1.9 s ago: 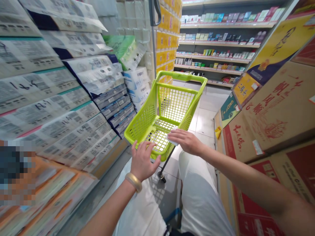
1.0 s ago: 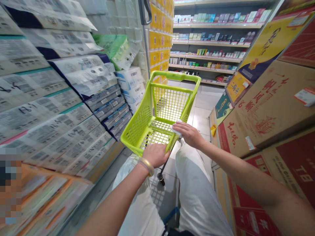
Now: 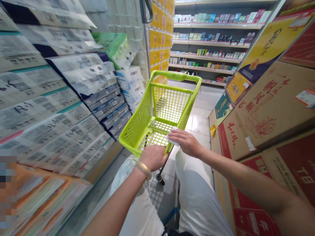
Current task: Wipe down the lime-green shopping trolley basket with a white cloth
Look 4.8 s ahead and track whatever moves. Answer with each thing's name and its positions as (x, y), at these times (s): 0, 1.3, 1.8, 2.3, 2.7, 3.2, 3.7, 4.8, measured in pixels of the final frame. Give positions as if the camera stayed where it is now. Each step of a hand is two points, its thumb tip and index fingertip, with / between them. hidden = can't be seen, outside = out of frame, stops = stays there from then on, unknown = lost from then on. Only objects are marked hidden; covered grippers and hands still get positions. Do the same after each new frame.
lime-green shopping trolley: (160, 117) (165, 118) (167, 116) (168, 117) (167, 117) stops
white cloth: (173, 138) (179, 126) (184, 120) (183, 120) (177, 123) (178, 123) (176, 122) (174, 123)
left hand: (168, 152)/(162, 153) (153, 152)/(152, 147) (162, 138)/(158, 137) (160, 138)/(157, 136) stops
right hand: (177, 140)/(167, 138) (181, 129)/(173, 124) (185, 123)/(177, 118) (185, 123)/(176, 118) (179, 125)/(170, 122) (180, 126)/(171, 121) (180, 126)/(171, 121) (178, 126)/(169, 122)

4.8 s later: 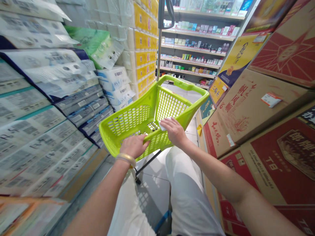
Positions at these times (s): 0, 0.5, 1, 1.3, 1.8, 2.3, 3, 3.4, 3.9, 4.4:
lime-green shopping trolley: (154, 119) (154, 119) (155, 120) (155, 121) (155, 121) (155, 120) (152, 116) (152, 111) (154, 107) (155, 105)
white cloth: (163, 125) (165, 125) (166, 124) (157, 131) (164, 125) (167, 124) (154, 124) (159, 113) (172, 101) (162, 106)
left hand: (149, 141)/(146, 141) (149, 142)/(146, 141) (149, 141)/(146, 142) (149, 142)/(146, 141) (149, 142)/(147, 142) (149, 142)/(146, 141) (138, 136)/(136, 135) (134, 128)/(132, 128) (147, 120)/(147, 115) (147, 117)/(149, 114)
right hand: (167, 128)/(158, 124) (167, 129)/(158, 124) (167, 129)/(159, 125) (161, 134)/(152, 131) (166, 130)/(158, 126) (170, 128)/(161, 124) (157, 125)/(149, 122) (161, 114)/(154, 112) (172, 106)/(166, 101) (164, 111)/(157, 107)

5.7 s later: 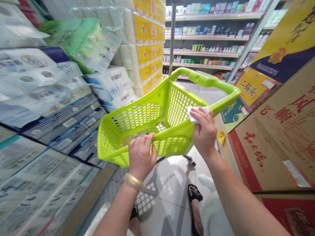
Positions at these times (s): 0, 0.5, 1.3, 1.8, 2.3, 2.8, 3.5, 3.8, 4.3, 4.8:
white cloth: (195, 114) (194, 116) (166, 133) (166, 133) (167, 133) (165, 134) (193, 118) (168, 133) (170, 132) (171, 132)
right hand: (197, 122)/(186, 114) (197, 122)/(186, 116) (171, 138)/(159, 136) (170, 138)/(158, 135) (172, 137)/(159, 134) (169, 141)/(156, 137) (193, 126)/(183, 118) (170, 139)/(159, 134) (174, 137)/(163, 132) (174, 137)/(163, 132)

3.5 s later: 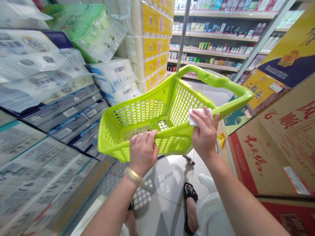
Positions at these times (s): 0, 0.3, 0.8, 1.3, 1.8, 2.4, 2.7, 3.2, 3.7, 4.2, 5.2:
white cloth: (196, 116) (169, 129) (172, 128) (172, 128) (174, 128) (180, 125) (186, 123) (185, 123) (178, 126) (173, 129) (177, 125)
left hand: (153, 143)/(157, 132) (154, 143)/(156, 132) (155, 143)/(157, 131) (155, 143)/(157, 132) (155, 144)/(158, 132) (154, 144)/(158, 132) (154, 144)/(158, 132) (154, 144)/(157, 131) (154, 143)/(157, 131) (153, 144)/(157, 131) (143, 137)/(145, 130)
right hand: (196, 124)/(187, 115) (171, 136)/(161, 130) (175, 134)/(165, 128) (176, 135)/(164, 128) (176, 135)/(165, 129) (181, 132)/(171, 125) (185, 130)/(175, 122) (185, 130)/(175, 123) (180, 133)/(169, 126) (176, 134)/(165, 128) (179, 132)/(167, 125)

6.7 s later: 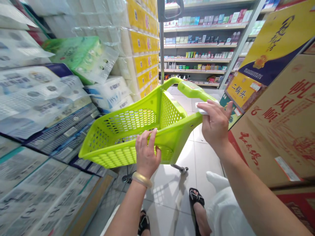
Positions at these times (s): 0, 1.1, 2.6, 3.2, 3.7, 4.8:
white cloth: (203, 108) (204, 108) (197, 113) (190, 117) (187, 119) (221, 104)
left hand: (156, 146)/(156, 130) (166, 140)/(165, 129) (164, 140)/(162, 131) stops
right hand: (202, 113)/(192, 109) (202, 115)/(191, 109) (195, 121)/(183, 117) (191, 124)/(178, 123) (190, 125)/(179, 122) (223, 109)/(215, 102)

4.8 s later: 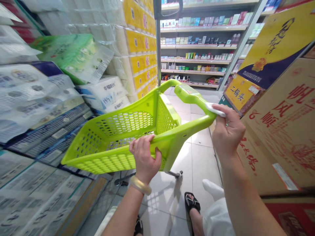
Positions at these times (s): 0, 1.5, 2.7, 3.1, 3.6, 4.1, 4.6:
lime-green shopping trolley: (148, 130) (147, 131) (178, 126) (171, 114) (158, 118) (157, 119) (157, 123)
white cloth: (216, 109) (218, 112) (262, 121) (199, 123) (190, 115) (195, 112) (203, 109)
left hand: (156, 148)/(155, 137) (158, 150)/(156, 143) (184, 153)/(181, 129) (175, 146)/(167, 125) (158, 150)/(151, 138) (156, 148)/(146, 139) (140, 153)/(124, 145)
right hand: (218, 115)/(209, 108) (224, 115)/(217, 113) (273, 129)/(268, 132) (199, 131)/(188, 132) (195, 121)/(183, 120) (201, 118)/(190, 114) (207, 113)/(196, 107)

